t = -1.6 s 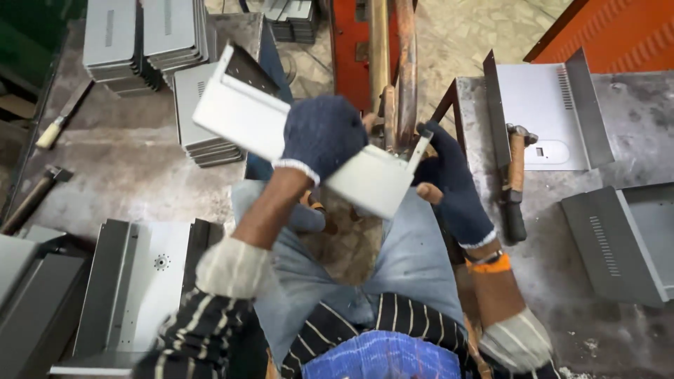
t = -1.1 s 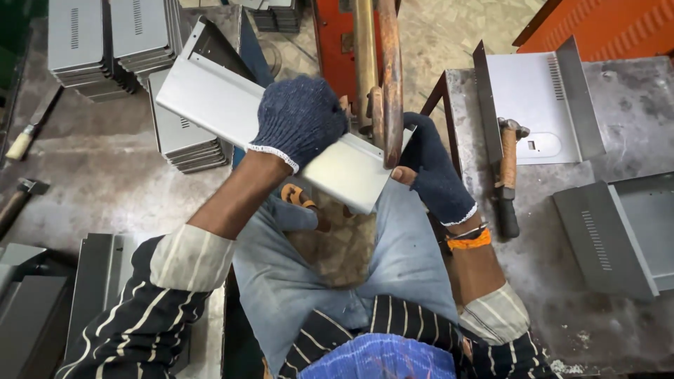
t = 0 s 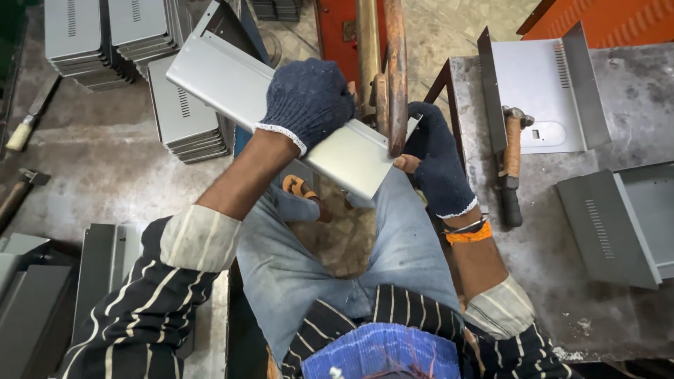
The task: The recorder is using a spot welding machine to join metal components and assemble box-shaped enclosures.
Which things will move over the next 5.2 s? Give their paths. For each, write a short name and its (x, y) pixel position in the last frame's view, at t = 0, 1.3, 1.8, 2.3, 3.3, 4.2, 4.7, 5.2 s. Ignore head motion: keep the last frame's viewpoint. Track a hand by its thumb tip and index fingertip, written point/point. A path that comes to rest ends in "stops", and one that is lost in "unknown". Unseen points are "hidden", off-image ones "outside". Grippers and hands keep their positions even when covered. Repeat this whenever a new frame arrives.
grey metal box enclosure: (286, 111) (299, 104) (300, 159) (432, 291) outside (601, 230) (601, 230) hidden
folded metal chassis with keyholes: (114, 279) (114, 279) (114, 279) (114, 279) (114, 279) (135, 307) (169, 249) (167, 257)
left hand: (353, 87)/(333, 98) (362, 81)/(346, 83) (358, 115)/(338, 123) (449, 199)/(409, 215) (508, 226)/(514, 216) (188, 265)/(182, 265) (246, 217)/(236, 202) (294, 177)/(290, 148)
right hand: (393, 166)/(403, 112) (415, 119)/(410, 98) (405, 176)/(423, 117) (512, 194)/(509, 144) (628, 197)/(652, 194) (298, 226)/(296, 215) (250, 223)/(201, 194) (293, 227)/(290, 162)

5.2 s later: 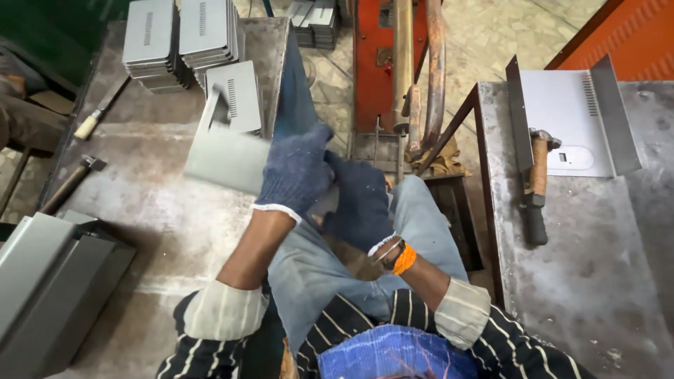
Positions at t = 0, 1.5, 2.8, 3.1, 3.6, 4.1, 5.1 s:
folded metal chassis with keyholes: (258, 158) (456, 109) (411, 75) (407, 71) (410, 77) (422, 96) (432, 97)
small vented metal panel: (236, 95) (236, 95) (224, 90) (221, 86) (238, 116) (288, 161) (314, 188)
left hand: (328, 165)/(326, 139) (439, 180)/(437, 175) (261, 124)/(248, 109) (251, 103)/(248, 98) (227, 162)/(216, 144) (294, 208)/(292, 184) (303, 181)/(331, 186)
right hand: (321, 211)/(325, 151) (462, 161)/(455, 148) (450, 156)/(440, 150) (449, 155)/(442, 146) (447, 157)/(442, 146) (454, 165)/(447, 156) (455, 165)/(448, 153)

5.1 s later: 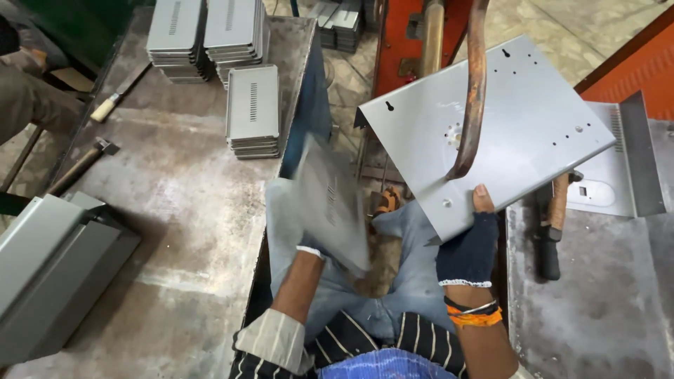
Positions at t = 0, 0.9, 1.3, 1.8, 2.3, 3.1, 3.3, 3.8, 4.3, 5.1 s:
folded metal chassis with keyholes: (484, 132) (490, 131) (501, 135) (528, 127) (545, 114) (535, 105) (530, 104) (526, 111) (511, 130) (521, 120)
small vented metal panel: (332, 200) (388, 178) (399, 164) (426, 153) (443, 127) (434, 121) (430, 124) (429, 124) (443, 183) (498, 199)
left hand: (321, 191)/(348, 198) (365, 167)/(392, 182) (378, 156)/(405, 157) (435, 228)/(404, 152) (446, 204)/(414, 123) (445, 198)/(407, 118) (444, 198)/(404, 119) (443, 208)/(404, 131) (395, 156)/(378, 118) (414, 160)/(428, 142)
right hand: (482, 192)/(474, 178) (478, 193)/(471, 181) (476, 194)/(472, 182) (488, 186)/(490, 175) (502, 164)/(509, 151) (498, 159)/(489, 147) (500, 156)/(497, 143) (494, 162)/(495, 147) (516, 193)/(508, 179) (572, 177)/(558, 168)

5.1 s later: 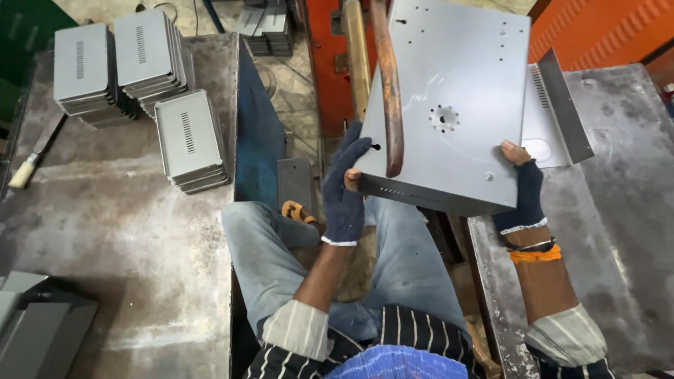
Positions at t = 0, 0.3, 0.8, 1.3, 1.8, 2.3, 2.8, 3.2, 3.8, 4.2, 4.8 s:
folded metal chassis with keyholes: (451, 105) (457, 104) (457, 99) (454, 90) (455, 83) (446, 95) (427, 94) (402, 90) (373, 87) (381, 89) (410, 188)
small vented metal panel: (434, 198) (435, 196) (440, 198) (446, 187) (457, 181) (435, 186) (414, 187) (385, 184) (353, 179) (364, 179) (407, 213)
left hand: (358, 167)/(369, 144) (355, 164)/(366, 141) (358, 168)/(367, 149) (377, 169)/(377, 140) (402, 181)/(385, 150) (386, 182)/(359, 144) (363, 182)/(340, 148) (332, 178)/(318, 162) (301, 172)/(293, 166) (317, 173)/(303, 169) (357, 149)/(325, 130)
right hand: (508, 147)/(495, 141) (514, 149)/(508, 146) (511, 150)/(496, 141) (517, 125)/(500, 123) (525, 116)/(498, 110) (510, 130)/(499, 129) (491, 128)/(474, 121) (461, 137)/(436, 128) (430, 128)/(412, 124) (436, 146)/(432, 135) (446, 149)/(461, 124)

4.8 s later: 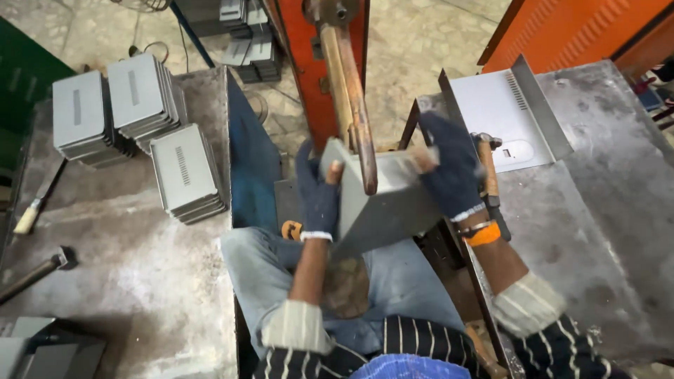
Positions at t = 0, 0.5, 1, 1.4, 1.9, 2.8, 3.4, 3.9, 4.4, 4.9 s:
folded metal chassis with keyholes: (384, 195) (442, 147) (451, 152) (452, 147) (451, 155) (444, 147) (446, 192) (392, 260) (305, 215) (274, 161)
small vented metal panel: (384, 219) (349, 194) (358, 205) (358, 202) (361, 210) (353, 191) (347, 229) (390, 250) (381, 233) hidden
left hand: (332, 162)/(302, 147) (358, 191)/(339, 144) (362, 204)/(344, 154) (364, 201)/(346, 154) (363, 204)/(346, 162) (306, 159)/(343, 144) (299, 185)/(331, 168) (283, 213)/(297, 225) (333, 174)/(315, 198) (325, 140)/(311, 148)
right hand: (413, 155)/(425, 131) (380, 139)/(402, 148) (384, 146)/(410, 160) (386, 144)/(413, 157) (393, 165)/(408, 163) (386, 147)/(401, 148) (380, 181)/(401, 192) (442, 209)/(429, 224) (416, 201)/(422, 165) (364, 197)/(368, 144)

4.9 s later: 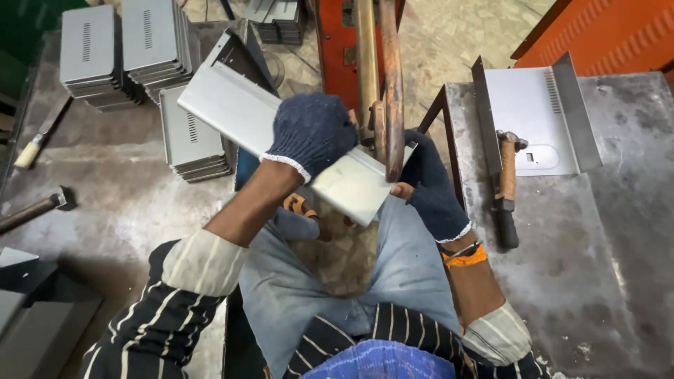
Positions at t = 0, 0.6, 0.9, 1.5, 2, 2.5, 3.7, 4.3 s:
folded metal chassis with keyholes: (295, 137) (295, 137) (298, 139) (297, 139) (308, 126) (305, 135) (612, 310) outside
left hand: (354, 122)/(337, 128) (354, 120)/(339, 126) (354, 121)/(340, 124) (358, 113)/(344, 115) (369, 102)/(356, 99) (369, 124)/(355, 122) (673, 376)/(648, 368) (575, 293)/(544, 282)
right hand: (388, 192)/(401, 133) (385, 188)/(402, 140) (389, 192)/(403, 144) (405, 157)/(405, 133) (427, 133)/(416, 123) (421, 156)/(411, 147) outside (618, 199)/(637, 208)

